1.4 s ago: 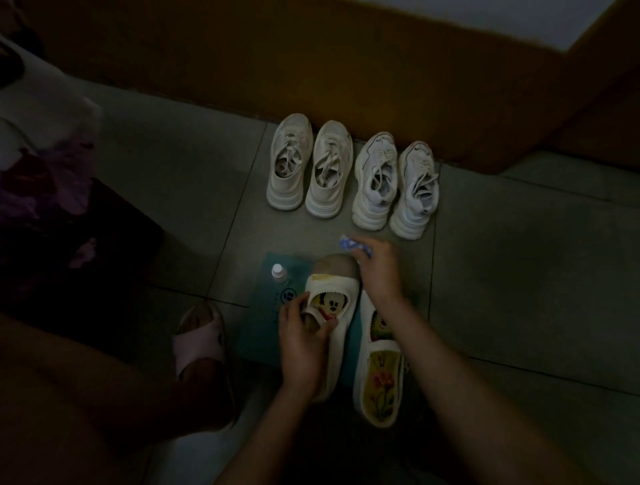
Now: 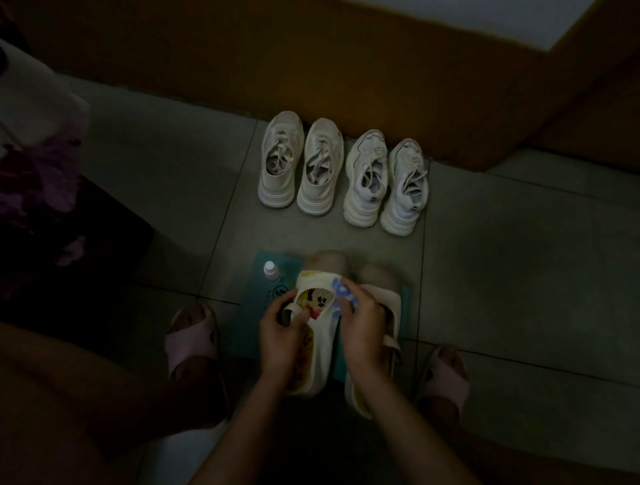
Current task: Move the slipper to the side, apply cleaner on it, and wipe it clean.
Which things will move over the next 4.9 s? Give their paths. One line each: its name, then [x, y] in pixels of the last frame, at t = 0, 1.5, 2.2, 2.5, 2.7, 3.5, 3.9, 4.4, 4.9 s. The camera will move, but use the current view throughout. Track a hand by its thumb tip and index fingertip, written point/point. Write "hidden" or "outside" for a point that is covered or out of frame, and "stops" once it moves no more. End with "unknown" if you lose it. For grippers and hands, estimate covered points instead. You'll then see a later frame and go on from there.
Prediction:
blue patterned cloth: [344, 294] [321, 255] [295, 283] [334, 272] [313, 262] [349, 238] [309, 257] [297, 291] [304, 257]
left hand: [306, 309]/[299, 292] [315, 311]/[302, 305] [314, 312]/[304, 303] [316, 310]/[303, 303] [316, 310]/[303, 303] [314, 310]/[305, 305] [314, 311]/[303, 302] [315, 312]/[307, 307] [315, 310]/[303, 304]
right hand: [342, 293]/[345, 276] [322, 252]/[311, 245] [302, 286]/[288, 284] [337, 273]/[328, 271] [317, 259]/[306, 257] [352, 237]/[344, 229] [315, 257]/[306, 253] [301, 292]/[292, 291] [308, 256]/[303, 253]

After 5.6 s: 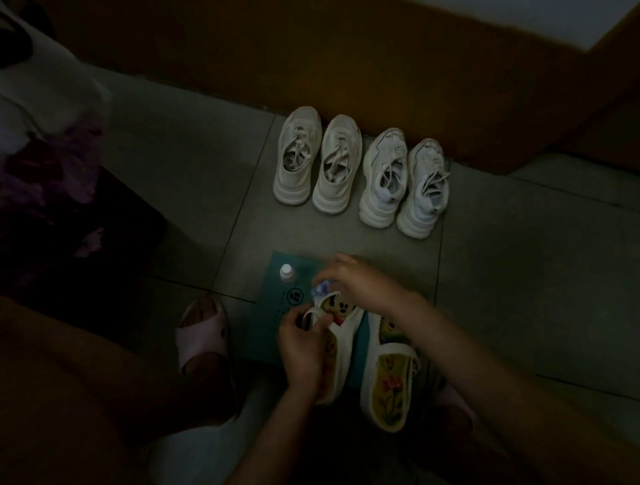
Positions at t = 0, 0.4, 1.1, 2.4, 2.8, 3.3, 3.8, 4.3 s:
blue patterned cloth: [322, 290] [339, 252] [381, 245] [366, 252] [360, 262] [355, 292] [356, 254] [333, 284]
left hand: [331, 313]/[323, 306] [326, 312]/[317, 303] [314, 312]/[308, 306] [311, 312]/[306, 304] [311, 311]/[305, 304] [314, 312]/[307, 305] [314, 311]/[308, 305] [322, 313]/[317, 307]
right hand: [330, 289]/[314, 284] [343, 255]/[332, 246] [381, 244]/[377, 231] [373, 244]/[371, 219] [369, 258]/[371, 235] [348, 292]/[357, 272] [354, 247]/[357, 232] [331, 285]/[327, 268]

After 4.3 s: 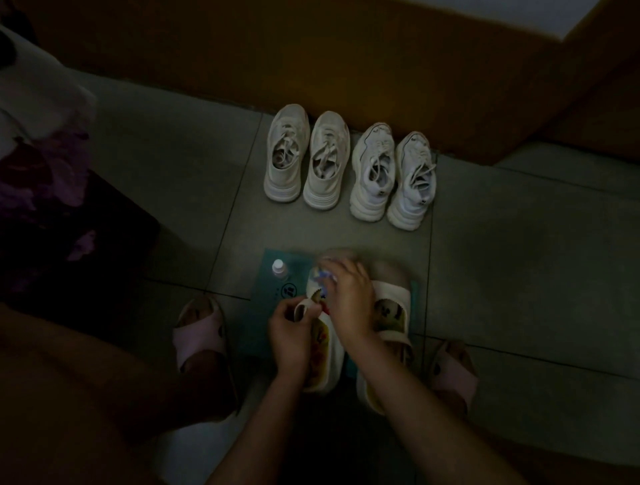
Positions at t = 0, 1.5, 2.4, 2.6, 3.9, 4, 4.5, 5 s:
blue patterned cloth: [326, 277] [328, 252] hidden hidden hidden hidden [345, 259] [354, 253]
right hand: [323, 279]/[320, 262] [312, 247]/[321, 251] [319, 249]/[314, 249] [312, 278]/[308, 262] [315, 263]/[305, 259] [315, 266]/[306, 263] [352, 272]/[343, 253] [361, 252]/[355, 240]

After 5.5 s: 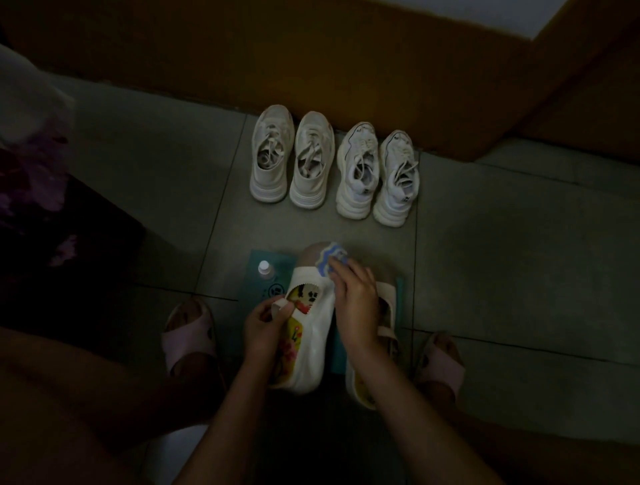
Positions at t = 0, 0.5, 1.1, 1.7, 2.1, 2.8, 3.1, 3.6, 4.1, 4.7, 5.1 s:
white strap shoe with beige toe and cartoon insole: [307, 318] [306, 316] [310, 316] [315, 320] [310, 323] [315, 319] [325, 321] [326, 326] [331, 319] [337, 312] [339, 296]
blue patterned cloth: [332, 259] [322, 322] [306, 394] [334, 305] [282, 289] [270, 307] [296, 296] [326, 237] [337, 269] [316, 302] [313, 328]
left hand: [293, 305]/[288, 298] [293, 305]/[289, 299] [296, 305]/[288, 299] [298, 295]/[299, 296] [291, 288]/[291, 285] [274, 302]/[277, 301] [296, 288]/[301, 292] [331, 244]/[331, 244] [336, 274]/[333, 284] [321, 305]/[324, 315] [321, 339]/[320, 356]
right hand: [337, 278]/[331, 261] [322, 345]/[314, 325] [299, 396]/[289, 389] [343, 303]/[353, 297] [314, 292]/[307, 282] [294, 306]/[337, 264] [313, 303]/[348, 269] [318, 311]/[349, 274] [326, 301]/[352, 275] [333, 297]/[348, 282] [326, 279]/[353, 263]

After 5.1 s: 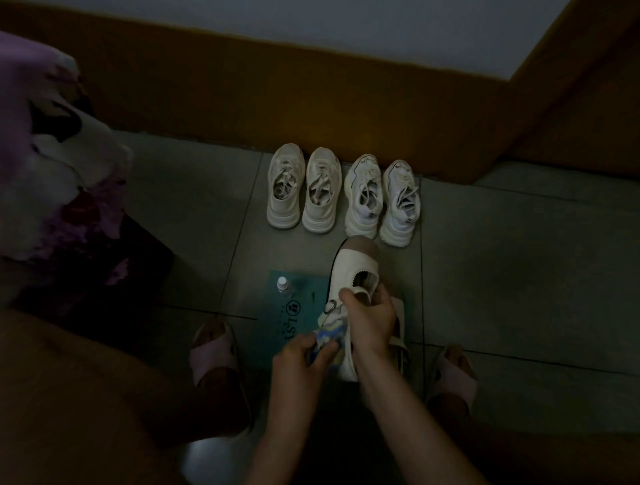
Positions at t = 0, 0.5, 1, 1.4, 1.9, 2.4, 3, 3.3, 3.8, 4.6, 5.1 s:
white strap shoe with beige toe and cartoon insole: [350, 307] [344, 307] [324, 326] [328, 328] [330, 330] [330, 330] [331, 332] [331, 331] [329, 331] stops
blue patterned cloth: [328, 333] [284, 338] [280, 321] [281, 322] [291, 323] [286, 325] stops
left hand: [335, 344]/[335, 357] [288, 332]/[293, 337] [282, 321]/[276, 322] [280, 314]/[278, 320] [281, 333]/[282, 332] [323, 364]/[308, 362] [314, 363]/[319, 367] [308, 361]/[306, 364] stops
right hand: [338, 291]/[362, 277] [334, 292]/[364, 275] [306, 316]/[351, 295] [303, 317]/[353, 294] [352, 318]/[353, 306] [349, 346]/[350, 343] [331, 363]/[338, 368] [334, 374]/[342, 370] [333, 373]/[335, 372] [333, 352]/[348, 332] [331, 353]/[349, 321]

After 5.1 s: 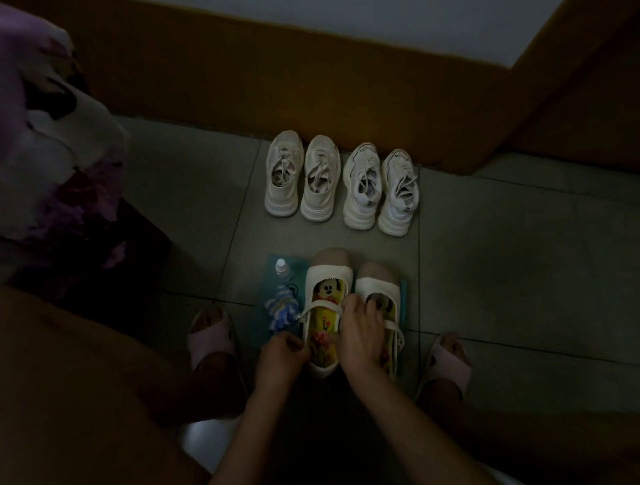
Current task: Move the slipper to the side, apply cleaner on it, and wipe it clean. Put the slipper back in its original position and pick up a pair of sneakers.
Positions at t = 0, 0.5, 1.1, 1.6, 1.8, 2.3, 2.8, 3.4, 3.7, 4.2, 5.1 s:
white strap shoe with beige toe and cartoon insole: [326, 312] [325, 313] [328, 310] [328, 310] [328, 310] [328, 310] [328, 310] [328, 310] [326, 307] [325, 302] [444, 194]
white strap shoe with beige toe and cartoon insole: [383, 324] [383, 324] [378, 327] [381, 326] [383, 327] [381, 323] [380, 321] [379, 321] [377, 320] [378, 316] [493, 200]
left hand: [307, 348]/[303, 347] [306, 347]/[301, 348] [326, 330]/[321, 322] [369, 364]/[361, 361] [366, 362]/[365, 358] [364, 358]/[359, 350] [365, 358]/[363, 350] [356, 333]/[351, 320] [346, 320]/[311, 282] [345, 314]/[305, 278] [456, 196]/[425, 169]
right hand: [328, 338]/[346, 307] [319, 343]/[344, 295] [353, 327]/[366, 304] [375, 356]/[388, 365] [382, 363]/[389, 364] [378, 361]/[386, 354] [381, 349]/[408, 336] [390, 317]/[408, 318] [357, 318]/[404, 297] [359, 324]/[401, 297] [475, 200]/[501, 194]

